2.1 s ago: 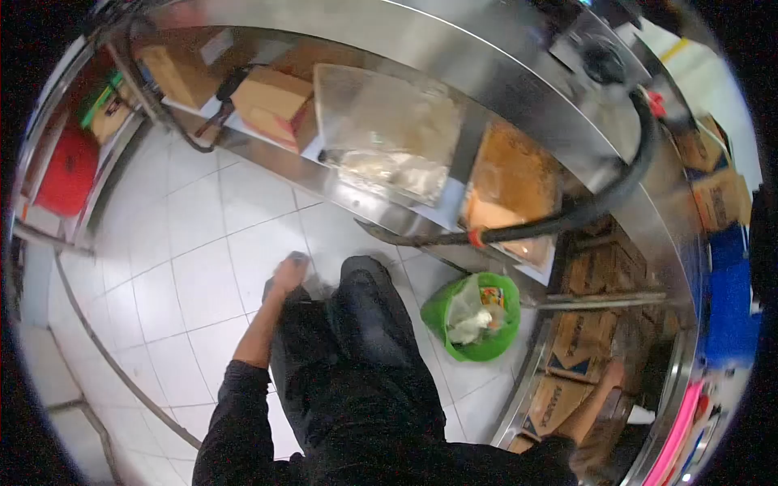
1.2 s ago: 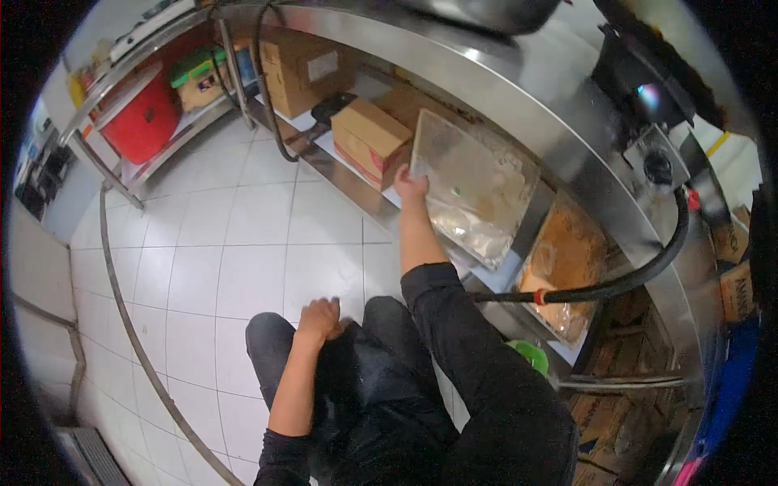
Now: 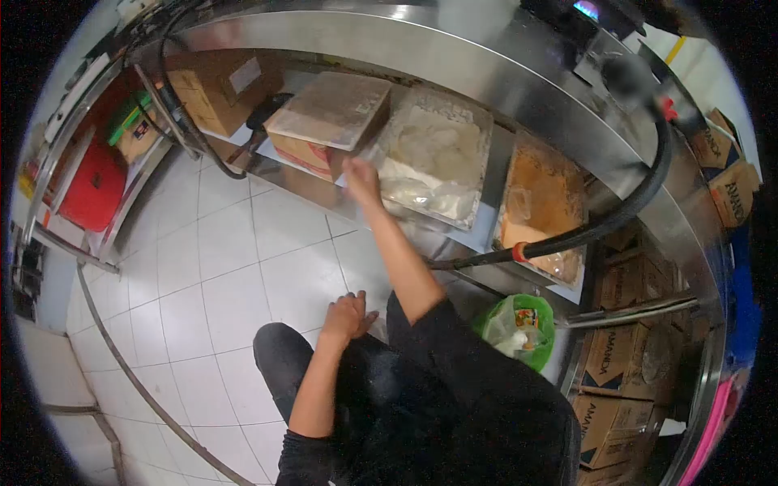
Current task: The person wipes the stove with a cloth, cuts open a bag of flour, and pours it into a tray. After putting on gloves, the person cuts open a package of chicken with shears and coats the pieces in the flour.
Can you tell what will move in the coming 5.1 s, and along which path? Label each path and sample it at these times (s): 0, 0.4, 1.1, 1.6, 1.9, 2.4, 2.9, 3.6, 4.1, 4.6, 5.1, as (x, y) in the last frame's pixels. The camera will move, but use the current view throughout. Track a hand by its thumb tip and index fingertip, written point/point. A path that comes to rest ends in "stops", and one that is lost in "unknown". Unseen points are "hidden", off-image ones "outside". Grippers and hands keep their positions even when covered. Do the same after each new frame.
metal flour tray: (433, 158) (433, 158) (415, 173) (378, 200) (371, 203) (348, 234) (292, 257) hidden hidden (724, 213) (717, 215)
small clear bag of flour: (406, 188) (406, 188) (406, 188) (321, 240) (330, 236) (330, 236) (330, 236) (330, 236) (330, 236) (330, 236) hidden
left hand: (375, 314)/(359, 297) (392, 255)/(399, 256) (356, 219)/(357, 223) (299, 243)/(325, 246) (299, 242)/(324, 245) (271, 275)/(289, 277) (170, 294)/(207, 308) unknown
right hand: (347, 167)/(348, 175) (428, 346)/(421, 348) (404, 314)/(399, 309) (334, 258)/(331, 227) (361, 203)/(369, 187) (425, 150)/(439, 151) (405, 174)/(414, 183) unknown

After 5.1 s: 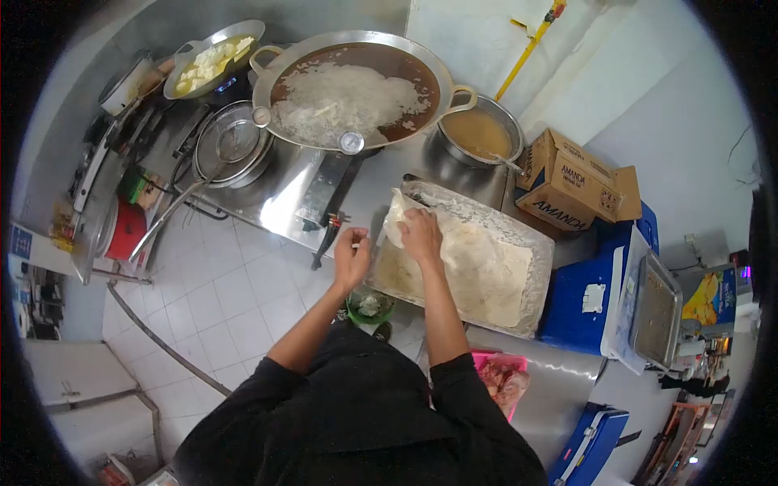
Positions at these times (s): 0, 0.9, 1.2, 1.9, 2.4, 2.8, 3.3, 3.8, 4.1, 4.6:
small clear bag of flour: (400, 221) (444, 228) (450, 228) (451, 231) (460, 232) (447, 231) (440, 239) (460, 248) stops
left hand: (364, 237)/(364, 233) (456, 243)/(453, 242) (449, 240)/(449, 237) (459, 198)/(473, 180) (449, 242)/(444, 220) (448, 205)/(456, 194) (414, 232)/(414, 227) (462, 239)/(464, 236) (467, 247)/(472, 242) (466, 238)/(467, 237)
right hand: (403, 223)/(410, 215) (466, 232)/(465, 227) (466, 232)/(463, 227) (474, 234)/(473, 234) (467, 248)/(476, 250) (457, 246)/(457, 244) (468, 248)/(467, 248) (479, 245)/(480, 243) (480, 248)/(481, 245) (477, 244)/(475, 239)

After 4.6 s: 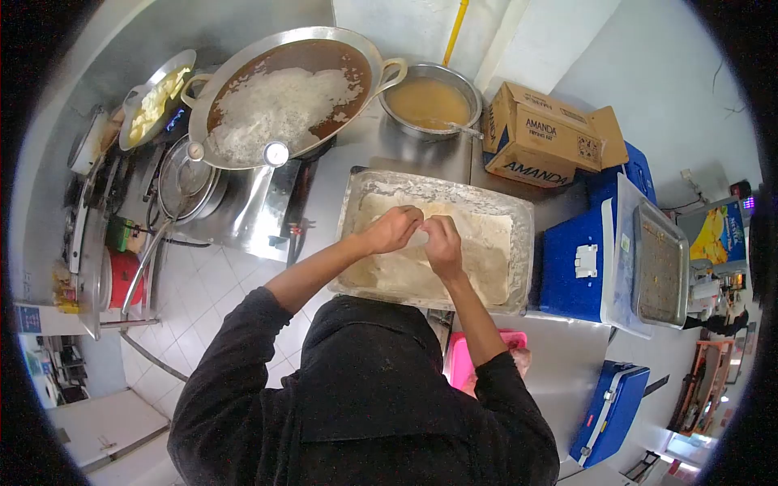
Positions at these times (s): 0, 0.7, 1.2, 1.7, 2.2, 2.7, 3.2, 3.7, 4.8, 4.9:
small clear bag of flour: (413, 236) (415, 236) (419, 232) (421, 238) (419, 243) (405, 235) (385, 240) hidden hidden hidden
left hand: (418, 225)/(419, 224) (424, 223)/(423, 222) (421, 216)/(420, 215) (426, 222)/(428, 223) (419, 229)/(426, 227) (406, 228)/(401, 208) (258, 392)/(260, 394) (227, 406)/(229, 405) (89, 290)/(85, 288) (85, 290)/(82, 284)
right hand: (432, 229)/(428, 225) (437, 225)/(432, 220) (436, 219)/(437, 216) (434, 229)/(436, 225) (430, 240)/(427, 231) (429, 217)/(428, 215) (386, 212)/(385, 209) (193, 341)/(201, 330) (172, 339)/(175, 342) (159, 339)/(163, 342)

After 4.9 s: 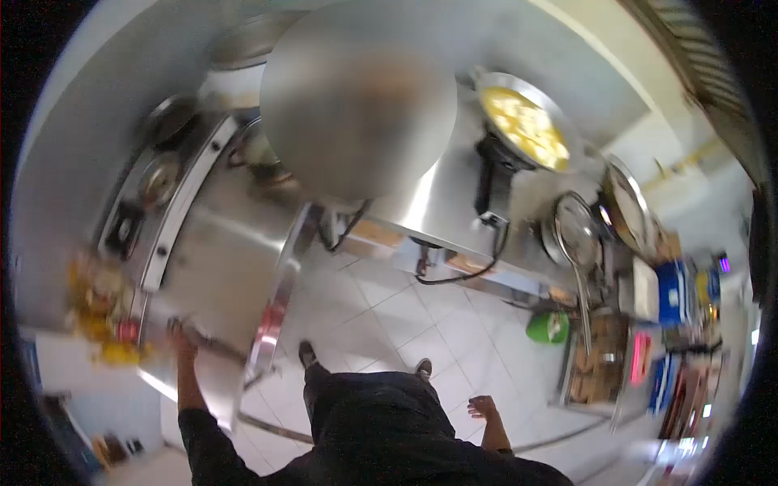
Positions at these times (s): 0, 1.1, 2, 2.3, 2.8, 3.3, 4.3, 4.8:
black-handled scissors: (177, 326) (338, 330) (241, 286) (217, 296) (215, 298) (215, 298) hidden hidden
left hand: (192, 336)/(182, 322) (358, 335)/(358, 333) (253, 285)/(234, 286) (223, 299)/(206, 301) (341, 482)/outside outside (109, 453)/(115, 454) (90, 449)/(95, 450)
right hand: (472, 398)/(468, 401) (469, 397)/(465, 398) (454, 357)/(454, 355) (444, 326)/(442, 329) (311, 372)/(311, 367) (199, 456)/(201, 450) (90, 397)/(92, 397) (67, 390)/(68, 389)

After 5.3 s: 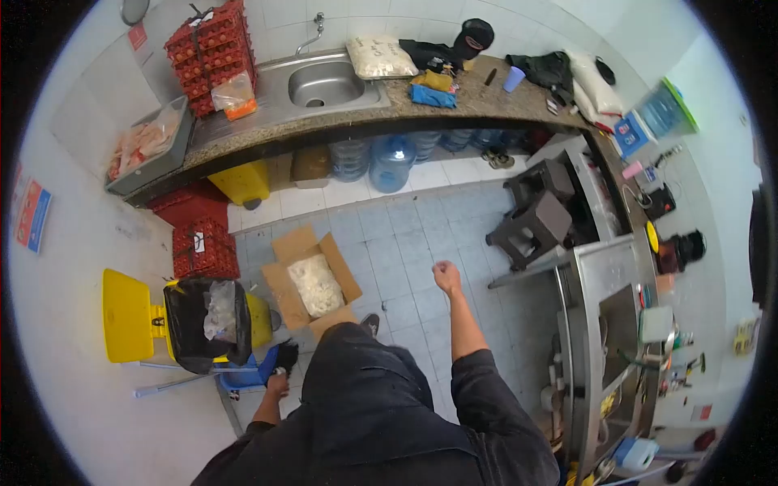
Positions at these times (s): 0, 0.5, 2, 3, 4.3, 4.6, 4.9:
mustard yellow cloth: (433, 81) (433, 74) (476, 469) (554, 454) (560, 462) (559, 461) outside
blue cloth: (433, 97) (426, 94) (353, 477) outside outside outside outside
left hand: (286, 373)/(288, 381) (339, 331)/(346, 336) (487, 469)/(474, 464) (563, 439)/(568, 431) (572, 454)/(576, 452) (561, 459)/(566, 451) outside
right hand: (435, 267)/(439, 264) (433, 98)/(423, 73) outside outside outside outside outside

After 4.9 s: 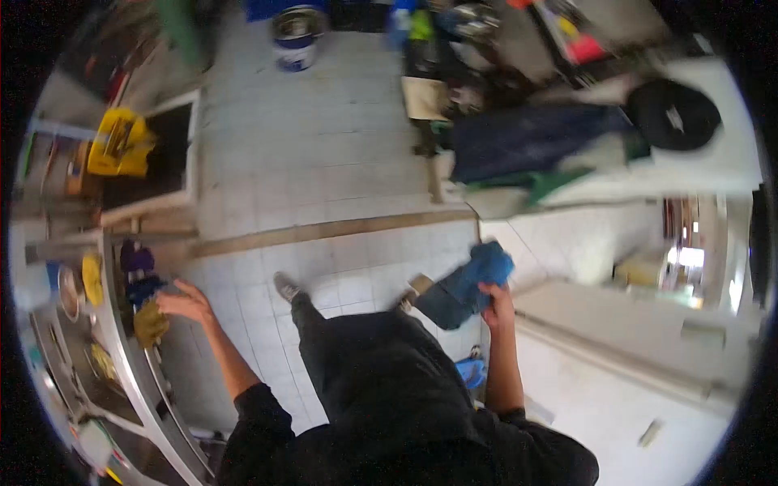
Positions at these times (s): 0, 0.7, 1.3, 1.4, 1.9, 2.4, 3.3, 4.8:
blue cloth: (466, 287) (576, 303) (645, 240) (645, 237) (653, 188) (650, 152) (636, 72) (627, 53)
left hand: (176, 275)/(159, 287) (582, 271)/(578, 261) (651, 238)/(646, 236) (654, 233)/(649, 232) (652, 177)/(642, 171) (652, 147)/(646, 147) (633, 76)/(631, 76) (627, 52)/(626, 51)
right hand: (483, 285)/(486, 267) (580, 302)/(578, 302) (648, 246)/(645, 244) (642, 244)/(638, 243) (656, 190)/(654, 188) (655, 153)/(649, 153) (638, 73)/(636, 73) (633, 62)/(631, 62)

